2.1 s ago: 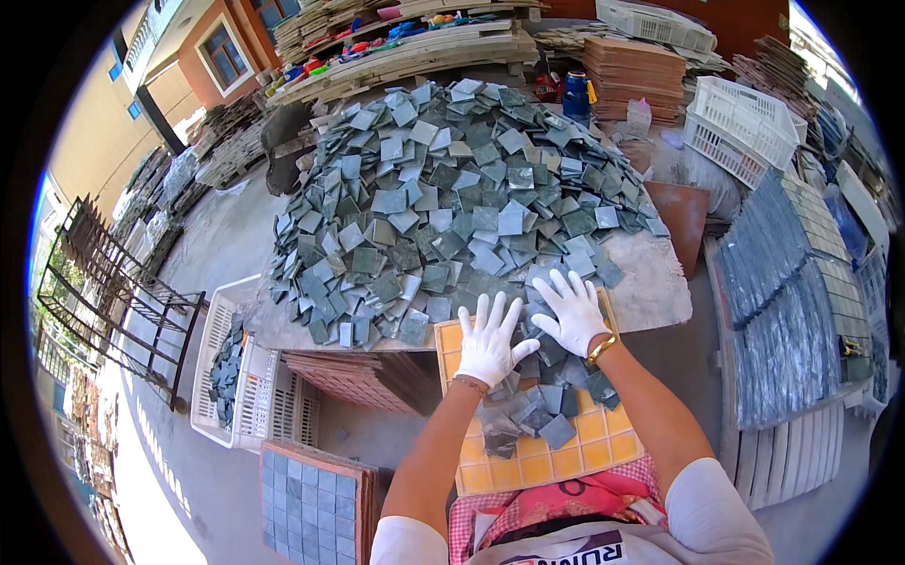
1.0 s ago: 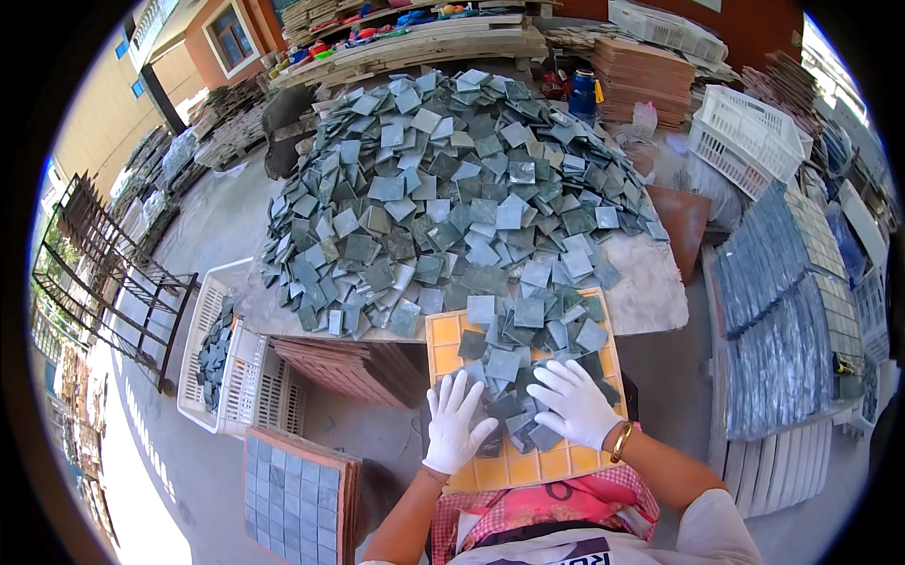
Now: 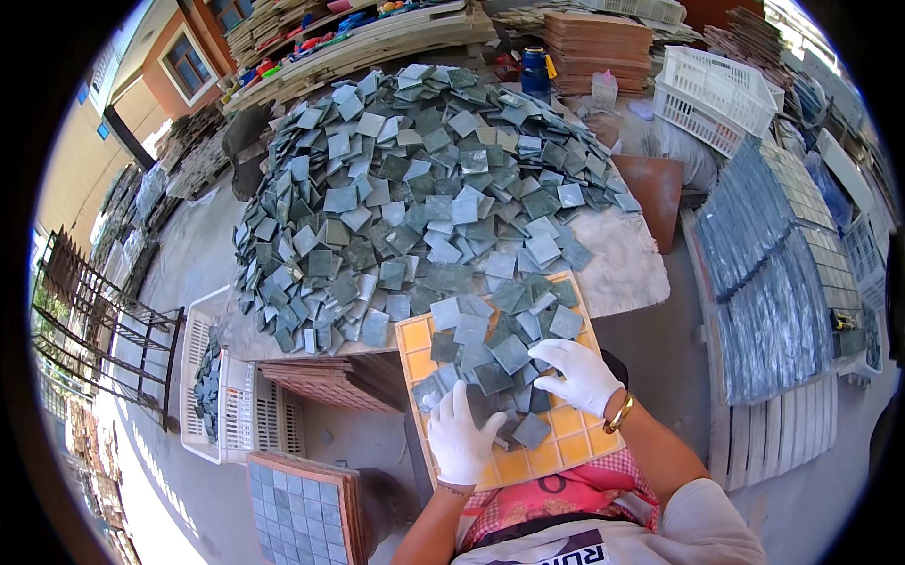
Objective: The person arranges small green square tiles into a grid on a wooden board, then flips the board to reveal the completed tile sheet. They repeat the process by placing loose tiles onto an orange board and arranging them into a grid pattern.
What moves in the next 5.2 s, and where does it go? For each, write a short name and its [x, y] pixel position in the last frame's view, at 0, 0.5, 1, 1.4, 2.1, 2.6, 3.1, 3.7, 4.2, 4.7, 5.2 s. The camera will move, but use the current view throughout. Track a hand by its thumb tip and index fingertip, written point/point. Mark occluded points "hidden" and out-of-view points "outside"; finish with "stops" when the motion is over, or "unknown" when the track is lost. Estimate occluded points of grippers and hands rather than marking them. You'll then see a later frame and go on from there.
dark green square tile: [492, 377] [487, 392] [608, 442] [601, 440] stops
gray-green square tile: [532, 431] [532, 431] [532, 431] [532, 431] [532, 431] [530, 434] [560, 425] [572, 443] [576, 447] hidden hidden
gray-green square tile: hidden hidden hidden hidden hidden [510, 436] [520, 438] [478, 476] stops
green square tile: hidden hidden hidden hidden hidden hidden hidden [507, 422] [507, 422] [507, 419] [544, 455]
dark green square tile: hidden hidden hidden hidden hidden hidden hidden [472, 443] [472, 443] [474, 440] [511, 477]
left hand: [498, 417]/[460, 385] [489, 407]/[459, 376] [448, 498]/[436, 469] [452, 497]/[437, 469] [479, 489]/[438, 449] [458, 494]/[447, 464] [511, 451]/[519, 420] [487, 492]/[473, 463] [488, 489]/[474, 463] [475, 460]/[465, 433] [501, 473]/[499, 467]
right hand: [538, 381]/[533, 351] [499, 405]/[488, 371] [612, 460]/[612, 427] [611, 451]/[607, 426] [583, 459]/[582, 432] [545, 453]/[551, 419] [568, 439]/[566, 409] [582, 443]/[571, 429] [582, 461]/[576, 428] [519, 429]/[508, 412] [556, 469]/[553, 441]

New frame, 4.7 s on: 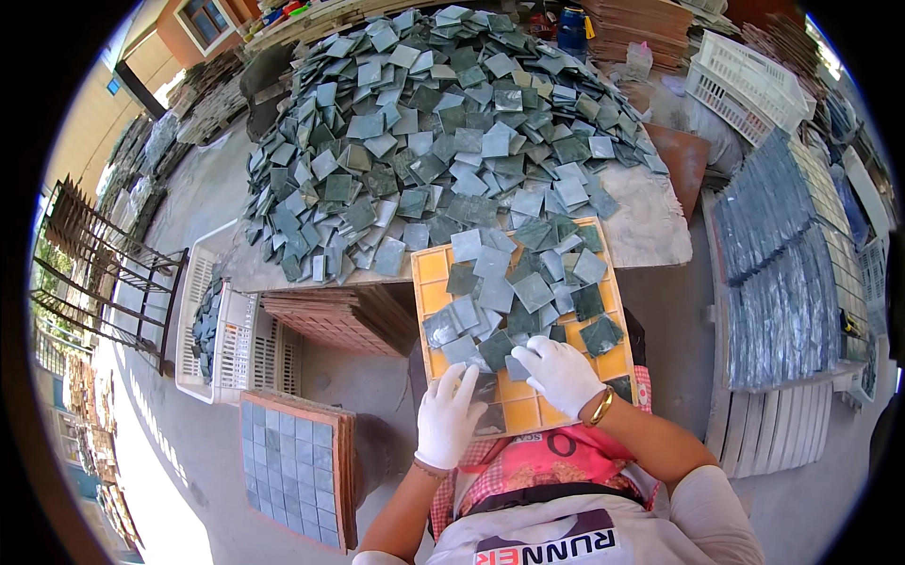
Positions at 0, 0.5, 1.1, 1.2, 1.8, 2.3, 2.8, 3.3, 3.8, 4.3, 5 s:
green square tile: [519, 366] [553, 408] stops
dark green square tile: [482, 386] [518, 428] [518, 422] stops
dark green square tile: [601, 335] [601, 335] [601, 335] [601, 335] [601, 337] [621, 341] [606, 332] [602, 346] [606, 364] hidden hidden
dark green square tile: hidden hidden hidden hidden hidden [600, 337] [582, 373] stops
dark green square tile: hidden hidden hidden hidden hidden hidden hidden hidden hidden [552, 349] [517, 395]
left hand: [481, 408]/[474, 377] [508, 424]/[506, 417] [515, 438]/[509, 404] [517, 439]/[511, 405] [514, 438]/[517, 404] [555, 368]/[557, 326] [561, 374]/[562, 335] [573, 391]/[571, 357] [559, 381]/[560, 346] [557, 370]/[560, 328] [521, 410]/[516, 376]
right hand: [530, 377]/[521, 358] [564, 425]/[563, 394] [557, 426]/[559, 401] [556, 427]/[560, 401] [609, 353]/[611, 322] [619, 359]/[619, 329] [588, 387]/[584, 360] [611, 358]/[599, 338] [605, 375]/[604, 356] [585, 341]/[584, 308] [517, 359]/[493, 335]

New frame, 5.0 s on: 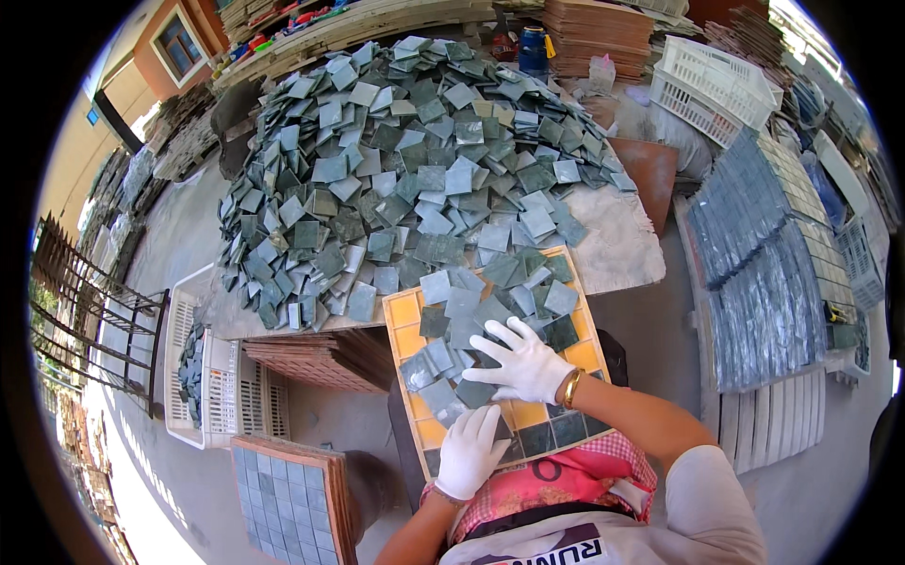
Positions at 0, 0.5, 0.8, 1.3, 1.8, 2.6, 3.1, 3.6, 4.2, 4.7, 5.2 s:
dark green square tile: [475, 391] [475, 391] [479, 387] [532, 400] [525, 411] stops
gray-green square tile: hidden hidden hidden [452, 411] [455, 412] [459, 412] [465, 428] [464, 428] [462, 427] [465, 408] [495, 415]
left hand: [504, 441]/[496, 409] [503, 438]/[495, 407] [491, 446]/[478, 416] [506, 431]/[497, 396] [502, 434]/[491, 401] [467, 426]/[440, 398] [472, 446]/[452, 413] [497, 432]/[490, 416] [299, 387]/[296, 375] [433, 439]/[428, 428] [456, 410]/[436, 377]
right hand: [496, 391]/[470, 371] [479, 309]/[489, 288] [489, 394]/[485, 371] [542, 414]/[533, 386] [531, 426]/[526, 399] [520, 416]/[516, 390] [503, 422]/[502, 404] [523, 418]/[522, 403] [481, 421]/[472, 396] [470, 410]/[468, 400] [507, 420]/[500, 403]

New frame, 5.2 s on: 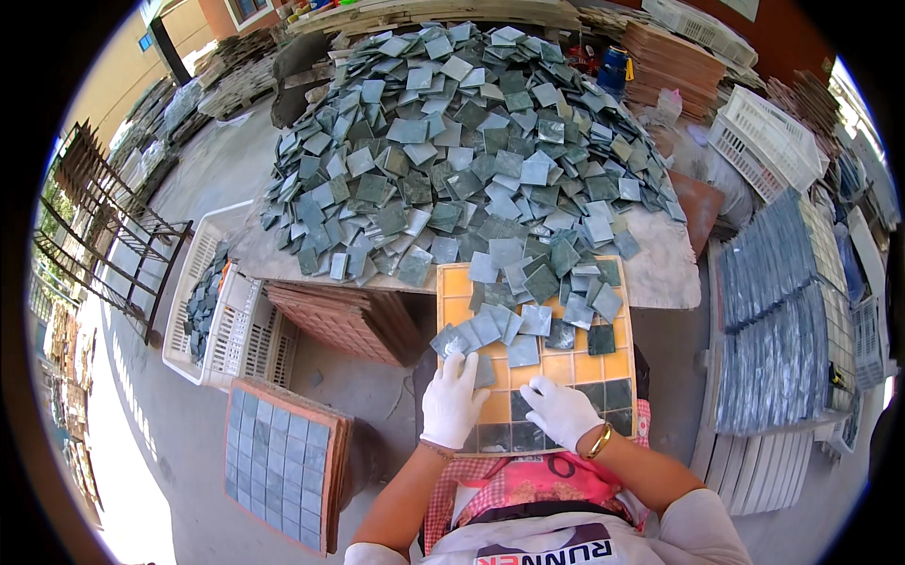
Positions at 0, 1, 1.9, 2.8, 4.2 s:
blue-gray square tile: [481, 371] [495, 410] stops
mottled green square tile: [451, 343] [451, 343] [451, 343] [453, 397] [444, 353]
gray-green square tile: hidden hidden [491, 329] [466, 342] [484, 331]
left hand: [484, 392]/[473, 356] [496, 429]/[495, 400] [488, 405]/[469, 372] [441, 394]/[452, 379] [430, 353]/[437, 339]
right hand: [531, 411]/[528, 393] [560, 405]/[562, 379] [534, 372]/[528, 343] [487, 365]/[474, 335] [480, 412]/[466, 395]

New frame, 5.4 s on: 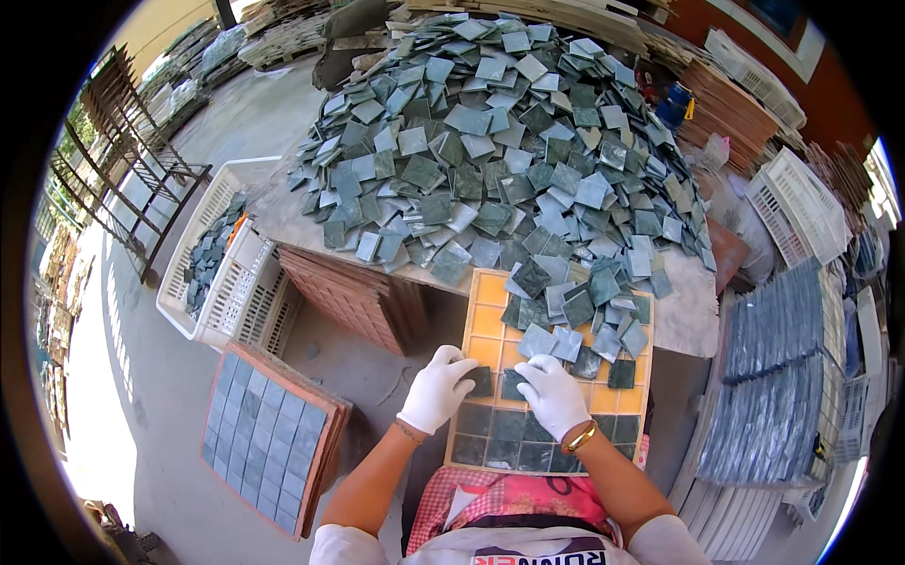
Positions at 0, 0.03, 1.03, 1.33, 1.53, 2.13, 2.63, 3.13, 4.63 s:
gray-green square tile: [515, 384] [516, 386] hidden hidden hidden [542, 387] stops
gray-green square tile: [566, 343] [566, 343] [542, 376] [541, 373] [552, 382] [550, 397] [564, 404] [570, 396] [568, 393]
dark green square tile: [621, 374] [621, 374] [621, 374] [621, 374] [621, 374] [621, 374] [614, 374] [608, 374] [619, 399]
left hand: [470, 380]/[474, 365] [470, 382]/[475, 366] [512, 434]/[510, 387] [506, 385]/[511, 342] [516, 359]/[531, 320] [541, 416]/[545, 379] [552, 422]/[564, 386] [559, 404]/[565, 389] [556, 399]/[556, 379]
right hand: [522, 387]/[521, 370] [520, 390]/[520, 372] [544, 391]/[550, 366] [545, 380]/[547, 368] [553, 379]/[547, 367] [573, 389]/[579, 373] [577, 370]/[576, 348] [600, 395]/[615, 357] [620, 415]/[620, 395]

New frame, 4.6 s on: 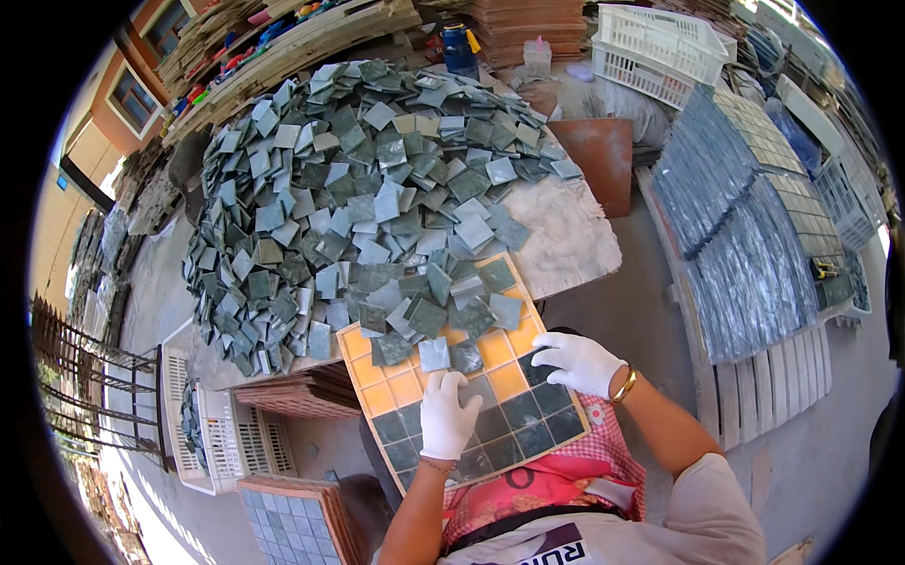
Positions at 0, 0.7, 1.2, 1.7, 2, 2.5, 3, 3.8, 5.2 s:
gray-green square tile: [477, 393] [445, 407] stops
gray-green square tile: hidden [404, 425] [408, 430] [476, 423] [481, 418] [505, 441] [489, 465] [483, 393] [481, 390]
dark green square tile: [537, 367] [537, 370] [510, 375] [502, 387] stops
left hand: [475, 400]/[462, 384] [392, 433]/[383, 430] [395, 435]/[386, 433] [458, 421]/[456, 416] [468, 414]/[467, 407] [451, 425]/[452, 418] [445, 430]/[445, 423] [447, 436]/[445, 430] [514, 441]/[500, 400]
right hand: [550, 380]/[537, 363] [547, 371]/[538, 356] [510, 366]/[509, 359] [508, 414]/[488, 380] [499, 411]/[481, 393] [511, 456]/[492, 413] [503, 451]/[500, 426] [487, 426]/[486, 410] [493, 334]/[474, 302]

